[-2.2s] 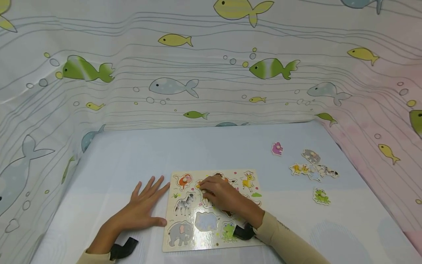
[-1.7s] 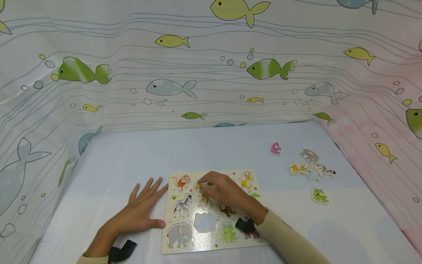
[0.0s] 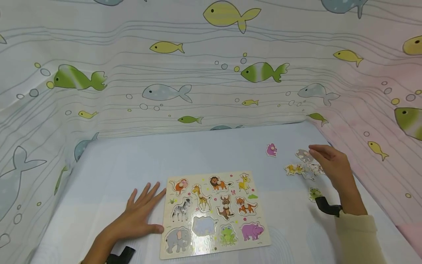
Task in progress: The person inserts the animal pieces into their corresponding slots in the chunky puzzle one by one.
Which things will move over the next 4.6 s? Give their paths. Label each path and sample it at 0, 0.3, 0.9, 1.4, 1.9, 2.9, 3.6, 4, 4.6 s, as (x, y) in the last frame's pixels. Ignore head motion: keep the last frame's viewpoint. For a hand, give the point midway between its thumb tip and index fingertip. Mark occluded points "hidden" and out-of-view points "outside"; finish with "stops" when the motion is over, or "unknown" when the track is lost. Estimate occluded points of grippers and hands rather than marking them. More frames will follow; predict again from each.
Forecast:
zebra puzzle piece: (317, 169) (317, 169) (317, 169) (316, 169) (316, 168) (318, 170) (309, 165) (298, 164) (270, 164)
right hand: (308, 149) (321, 153) (325, 160) (320, 165) (319, 166) (323, 166) (313, 160) (299, 159) (269, 160)

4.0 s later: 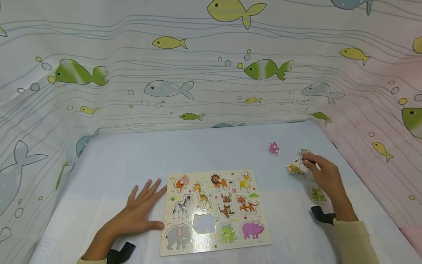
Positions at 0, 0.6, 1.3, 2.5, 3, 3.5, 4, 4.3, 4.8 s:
zebra puzzle piece: (301, 164) (272, 164) (239, 170) (195, 188) (186, 193) (180, 199) (179, 203) (178, 205) (180, 207)
right hand: (302, 159) (271, 159) (238, 164) (191, 184) (182, 190) (176, 195) (174, 198) stops

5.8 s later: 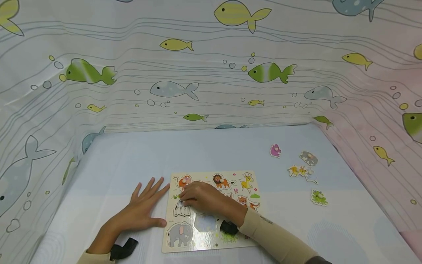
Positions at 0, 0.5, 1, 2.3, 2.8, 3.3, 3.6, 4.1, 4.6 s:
right hand: (177, 204) (177, 205) (177, 205) (249, 157) (290, 147) (307, 146) (309, 148) (306, 151) (306, 154)

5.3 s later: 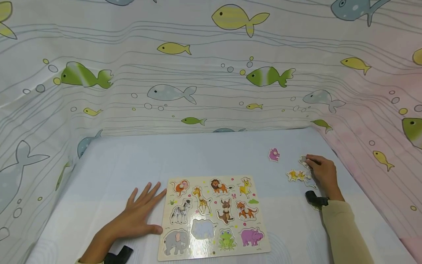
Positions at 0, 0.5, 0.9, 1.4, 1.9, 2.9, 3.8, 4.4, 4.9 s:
gray elephant puzzle piece: (304, 161) (304, 161) (303, 157) (295, 154) (276, 156) (227, 179) (192, 210) (179, 220) (176, 228)
right hand: (305, 158) (305, 158) (302, 153) (292, 149) (273, 152) (221, 175) (185, 208) (172, 218) (168, 227)

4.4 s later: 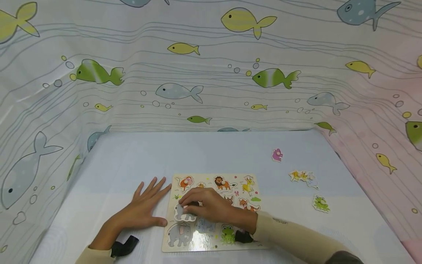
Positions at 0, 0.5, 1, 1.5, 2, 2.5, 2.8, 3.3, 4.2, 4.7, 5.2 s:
gray elephant puzzle piece: (185, 213) (181, 221) (183, 224) (177, 225) (173, 237) (177, 234) stops
right hand: (178, 211) (174, 220) (175, 223) (170, 222) (165, 235) (169, 233) (169, 236) stops

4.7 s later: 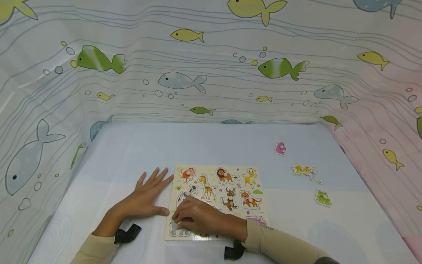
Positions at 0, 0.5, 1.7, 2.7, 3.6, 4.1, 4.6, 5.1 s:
right hand: (171, 228) (171, 228) (173, 221) (252, 171) (302, 161) (307, 161) (303, 162) (299, 166)

